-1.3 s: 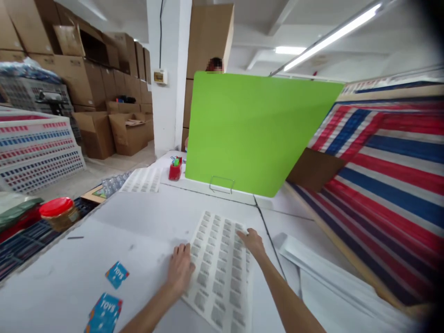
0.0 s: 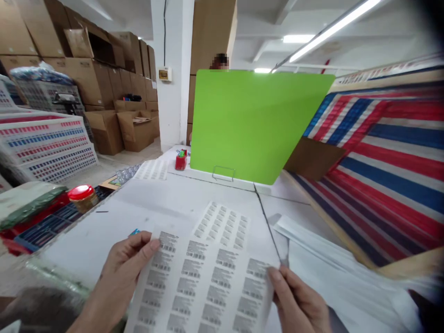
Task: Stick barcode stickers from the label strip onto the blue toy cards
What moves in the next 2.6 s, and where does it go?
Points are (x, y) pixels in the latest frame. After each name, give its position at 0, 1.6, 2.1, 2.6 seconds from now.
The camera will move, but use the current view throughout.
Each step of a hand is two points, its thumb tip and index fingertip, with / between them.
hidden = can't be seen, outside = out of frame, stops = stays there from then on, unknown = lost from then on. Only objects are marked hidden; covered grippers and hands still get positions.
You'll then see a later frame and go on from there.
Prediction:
barcode label sheet: (201, 291) hidden (163, 329) outside

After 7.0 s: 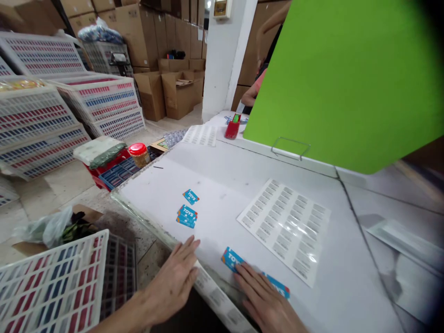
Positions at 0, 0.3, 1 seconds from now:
barcode label sheet: (216, 298) (200, 278) (200, 276)
blue toy card: (234, 261) (237, 264) (245, 274)
blue toy card: (187, 216) (187, 216) (200, 217)
left hand: (194, 268)/(204, 257) (183, 245)/(188, 245) (182, 248)/(188, 247)

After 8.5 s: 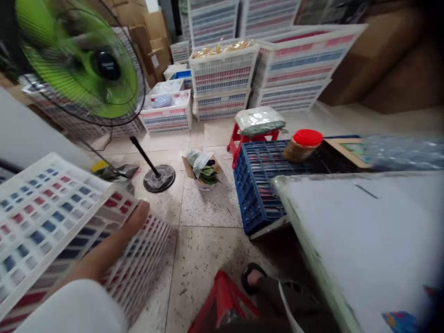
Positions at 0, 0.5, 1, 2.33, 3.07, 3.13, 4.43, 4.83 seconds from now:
left hand: (156, 216)/(156, 207) (297, 265)/(283, 256) unknown

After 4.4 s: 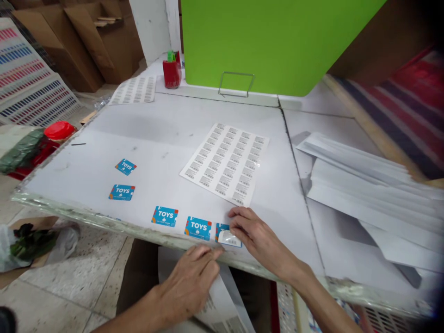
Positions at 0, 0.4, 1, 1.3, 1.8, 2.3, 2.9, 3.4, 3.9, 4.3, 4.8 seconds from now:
barcode label sheet: (219, 303) (219, 303) (224, 300) (223, 299) (210, 295) (198, 281) (191, 292) (189, 286) (196, 281) (187, 264) (191, 264)
barcode sticker: hidden hidden hidden hidden hidden hidden hidden hidden (203, 248) (193, 232) (194, 234)
left hand: (204, 271)/(217, 279) (203, 270)/(217, 277) (207, 272)/(217, 273) (206, 271)/(218, 270) (190, 275)/(206, 266) (183, 267)/(191, 263) (189, 269)/(191, 269) (179, 258)/(181, 269) (175, 258)/(175, 276) (180, 265)/(185, 275) (183, 266)/(185, 276)
right hand: (234, 228)/(231, 236) (233, 227)/(230, 235) (223, 226)/(225, 215) (239, 223)/(239, 213) (243, 243)/(244, 232) unknown

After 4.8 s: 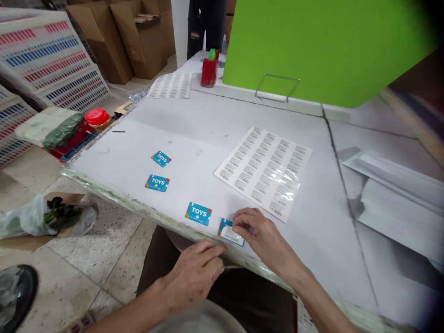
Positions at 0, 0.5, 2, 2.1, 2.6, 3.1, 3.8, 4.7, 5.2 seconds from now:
barcode label sheet: (228, 265) (181, 242) (210, 271) (215, 276) (202, 279) (196, 268) (196, 269) (197, 257) (196, 257)
barcode sticker: hidden hidden hidden hidden hidden hidden (218, 242) (194, 217) (194, 216)
left hand: (221, 266)/(221, 276) (219, 262)/(221, 268) (197, 249)/(204, 234) (206, 257)/(214, 256) (196, 248)/(199, 263) (188, 245)/(191, 263) (176, 245)/(178, 258) (181, 251)/(186, 254) (181, 250)/(186, 254)
right hand: (234, 225)/(233, 233) (235, 225)/(233, 233) (228, 268)/(224, 275) (225, 266)/(222, 274) (220, 270)/(207, 263) (214, 270)/(200, 260) (221, 236)/(220, 240) (198, 208)/(197, 215) (198, 208)/(196, 215)

